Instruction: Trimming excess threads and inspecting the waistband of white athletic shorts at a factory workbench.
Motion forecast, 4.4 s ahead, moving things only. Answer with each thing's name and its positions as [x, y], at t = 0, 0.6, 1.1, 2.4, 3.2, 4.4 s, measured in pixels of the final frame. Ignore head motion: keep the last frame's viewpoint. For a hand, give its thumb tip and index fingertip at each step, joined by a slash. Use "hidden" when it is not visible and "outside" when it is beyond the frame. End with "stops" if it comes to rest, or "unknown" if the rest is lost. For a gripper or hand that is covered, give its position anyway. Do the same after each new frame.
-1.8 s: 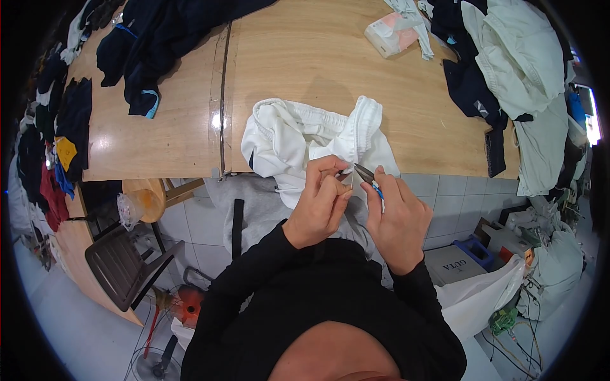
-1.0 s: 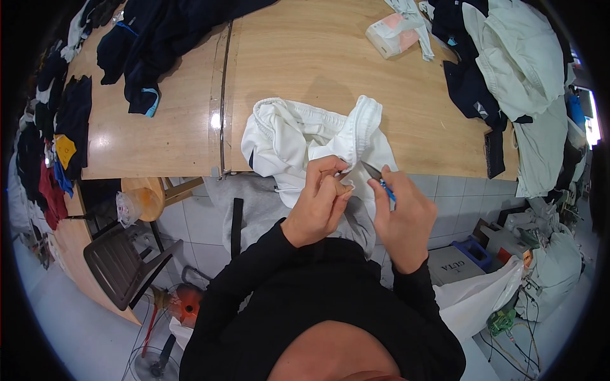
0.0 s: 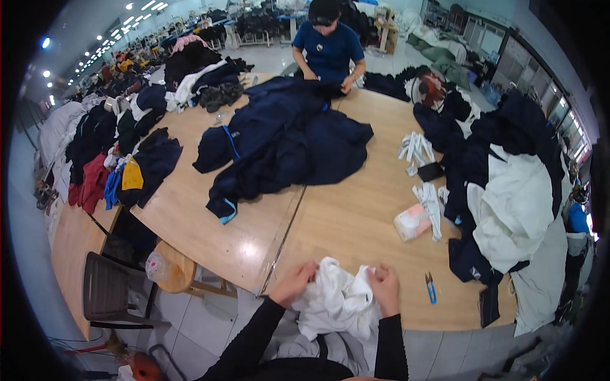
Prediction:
white athletic shorts with navy stripes: [335, 297] [350, 296] [333, 221] [363, 239] [361, 258] [356, 259]
left hand: [314, 267]/[318, 273] [251, 256]/[257, 243] [240, 248]/[234, 227] [314, 271]/[321, 259] [323, 284]/[323, 284] [333, 293]/[330, 273]
right hand: [373, 272]/[379, 270] [465, 264]/[479, 242] [458, 268]/[472, 245] [404, 283]/[397, 269] [398, 298]/[392, 290] [399, 285]/[386, 273]

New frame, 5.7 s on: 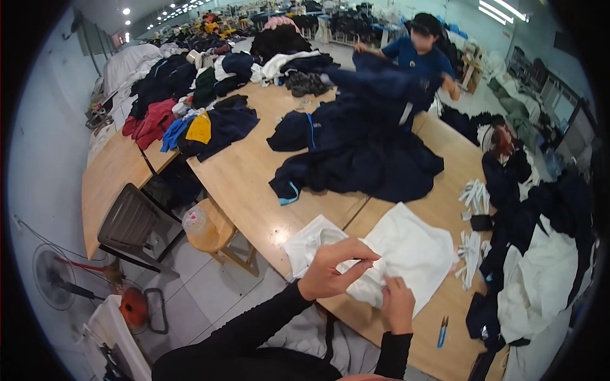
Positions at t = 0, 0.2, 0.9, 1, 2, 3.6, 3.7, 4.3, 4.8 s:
white athletic shorts with navy stripes: [400, 255] [391, 255] [380, 265] [381, 273] [367, 271] [387, 270] [371, 262] [398, 246] [395, 255]
left hand: [369, 263]/[376, 256] [359, 278]/[363, 274] [363, 283]/[381, 268] [363, 272]/[372, 263] [351, 300]/[363, 289] [171, 369]/outside [270, 312]/[469, 330] [383, 222]/[455, 274] unknown
right hand: [388, 293]/[388, 278] [379, 306]/[376, 295] [349, 329]/[341, 319] [353, 326]/[346, 318] [338, 334]/[329, 327] [383, 311]/[389, 299] [386, 314]/[392, 302] [399, 318]/[406, 307] [403, 324]/[411, 313]

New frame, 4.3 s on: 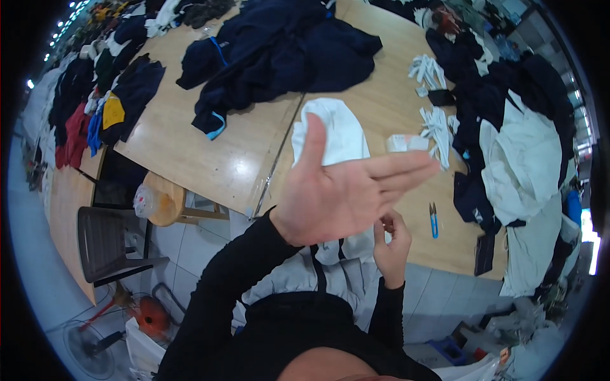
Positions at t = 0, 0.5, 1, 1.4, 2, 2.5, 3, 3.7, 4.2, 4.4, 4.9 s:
white athletic shorts with navy stripes: [334, 148] [339, 161] [364, 169] [367, 182] [367, 182] [367, 182] [370, 179] [331, 175] [323, 182] stops
pink and white tissue pack: [408, 145] [408, 145] [408, 145] [408, 145] [445, 185] [454, 179] stops
right hand: [381, 223]/[384, 208] [387, 228]/[392, 213] [384, 229]/[388, 215] [382, 204]/[391, 190] [420, 182]/[431, 170] [448, 194]/[453, 184] [408, 213]/[408, 214] [369, 234]/[369, 221] [393, 222]/[394, 215] [386, 228]/[393, 217] [341, 241]/[349, 231]

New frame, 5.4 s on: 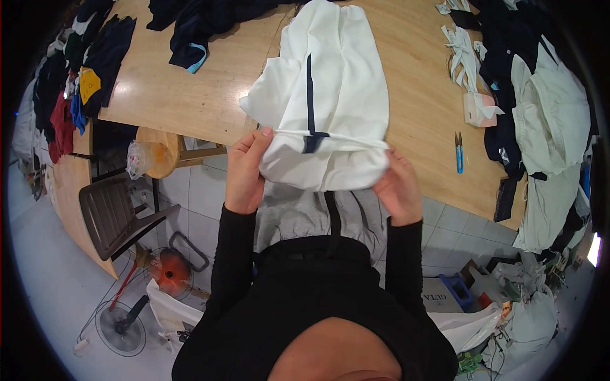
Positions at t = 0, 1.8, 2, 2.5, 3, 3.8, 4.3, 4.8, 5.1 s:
white athletic shorts with navy stripes: [326, 100] [474, 93] [386, 84] [371, 102] [349, 66] [540, 116] [503, 47] hidden hidden
blue-handled thread snips: [458, 152] [458, 152] [458, 152] [458, 152] [458, 152] [458, 152] [449, 155] [455, 152] [466, 165]
left hand: [264, 128]/[278, 135] [201, 128]/[246, 107] [196, 132]/[243, 107] [192, 137]/[235, 118] [240, 133]/[258, 128] [358, 185]/[363, 179] [326, 127]/[328, 105] [351, 147]/[355, 121] [351, 156]/[353, 124]
right hand: [388, 150]/[379, 146] [469, 161]/[461, 146] [468, 161]/[460, 151] [471, 162]/[462, 160] [473, 162]/[463, 160] [403, 148]/[405, 133] [446, 164]/[455, 158] [457, 164]/[457, 158] [471, 164]/[469, 155]

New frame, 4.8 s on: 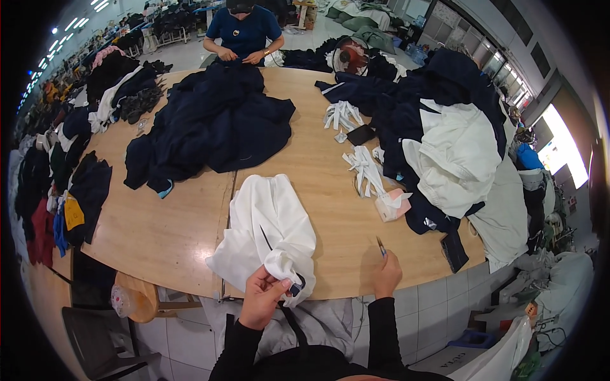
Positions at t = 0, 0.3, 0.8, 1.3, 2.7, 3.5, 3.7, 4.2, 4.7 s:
white athletic shorts with navy stripes: [267, 238] [266, 240] [267, 239] [268, 242] [270, 243] [272, 243] [284, 248] [267, 238] [279, 237]
blue-handled thread snips: [382, 249] [389, 255] [330, 283] [315, 295] [325, 288] [355, 279] [376, 268] [393, 258] [336, 277]
left hand: [287, 282]/[286, 263] [289, 287]/[285, 266] [290, 284]/[283, 260] [292, 291]/[283, 267] [295, 294]/[287, 281] [290, 295]/[291, 274] [245, 280]/[242, 266] [203, 273]/[197, 265] [271, 302]/[274, 295]
right hand: [389, 256]/[388, 252] [394, 251]/[391, 246] [327, 287]/[330, 281] [311, 298]/[318, 297] [318, 294]/[322, 289] [340, 272]/[342, 274] [364, 263]/[365, 268] [389, 248]/[374, 251] [319, 273]/[313, 275]

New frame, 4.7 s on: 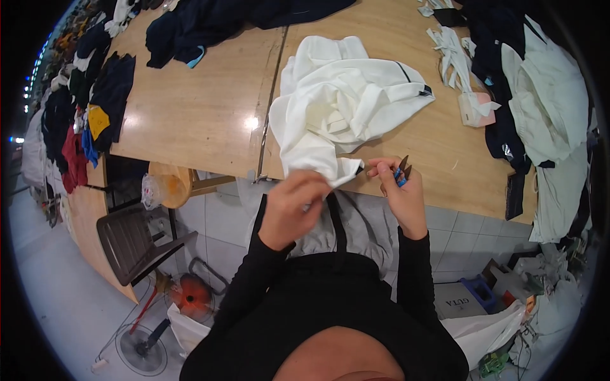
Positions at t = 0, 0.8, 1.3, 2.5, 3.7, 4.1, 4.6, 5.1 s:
white athletic shorts with navy stripes: [338, 107] [336, 109] [334, 118] [338, 117] [336, 124] [357, 123] [377, 169] [337, 170]
blue-handled thread snips: [401, 174] [351, 189] [400, 177] [431, 175] [446, 197] [460, 235] [536, 225] [454, 173]
left hand: [315, 191]/[321, 184] [317, 188]/[316, 185] [294, 177]/[289, 174] [228, 163]/[222, 131] [311, 197]/[326, 181] [336, 188]/[346, 166] [306, 151]/[293, 124] [203, 354]/[214, 356]
right hand: [381, 164]/[373, 164] [322, 191]/[324, 182] [374, 173]/[366, 169] [424, 169]/[421, 165] [415, 189]/[429, 164] [431, 215]/[434, 200] [537, 193]/[537, 175] [448, 160]/[442, 157]

